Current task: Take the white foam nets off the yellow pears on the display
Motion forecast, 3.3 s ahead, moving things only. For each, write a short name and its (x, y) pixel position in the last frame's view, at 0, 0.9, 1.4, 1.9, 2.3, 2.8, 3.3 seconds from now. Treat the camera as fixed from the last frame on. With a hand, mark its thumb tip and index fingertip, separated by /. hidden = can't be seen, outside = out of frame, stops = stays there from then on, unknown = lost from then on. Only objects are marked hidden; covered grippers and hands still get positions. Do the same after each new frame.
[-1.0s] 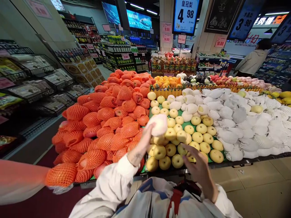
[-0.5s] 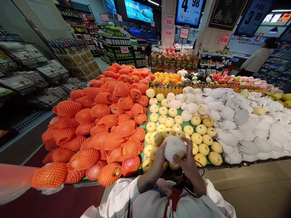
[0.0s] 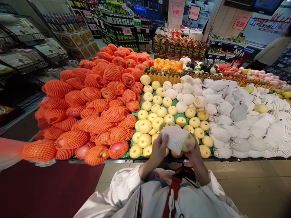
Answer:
white foam net: (174, 138) (123, 144) (118, 146) (109, 146) (109, 143) (109, 144) (105, 150)
yellow pear: (186, 142) (179, 113) (169, 100) (162, 99) (161, 100) (161, 101) (160, 103)
left hand: (168, 134)/(169, 139) (112, 146)/(117, 144) (105, 149)/(110, 147) (96, 150)/(102, 150) (97, 147)/(102, 147) (96, 147)/(102, 147) (91, 153)/(98, 152)
right hand: (187, 142)/(186, 133) (176, 119)/(180, 108) (166, 102)/(172, 95) (160, 102)/(162, 94) (158, 104)/(160, 94) (159, 105)/(158, 97) (155, 104)/(159, 96)

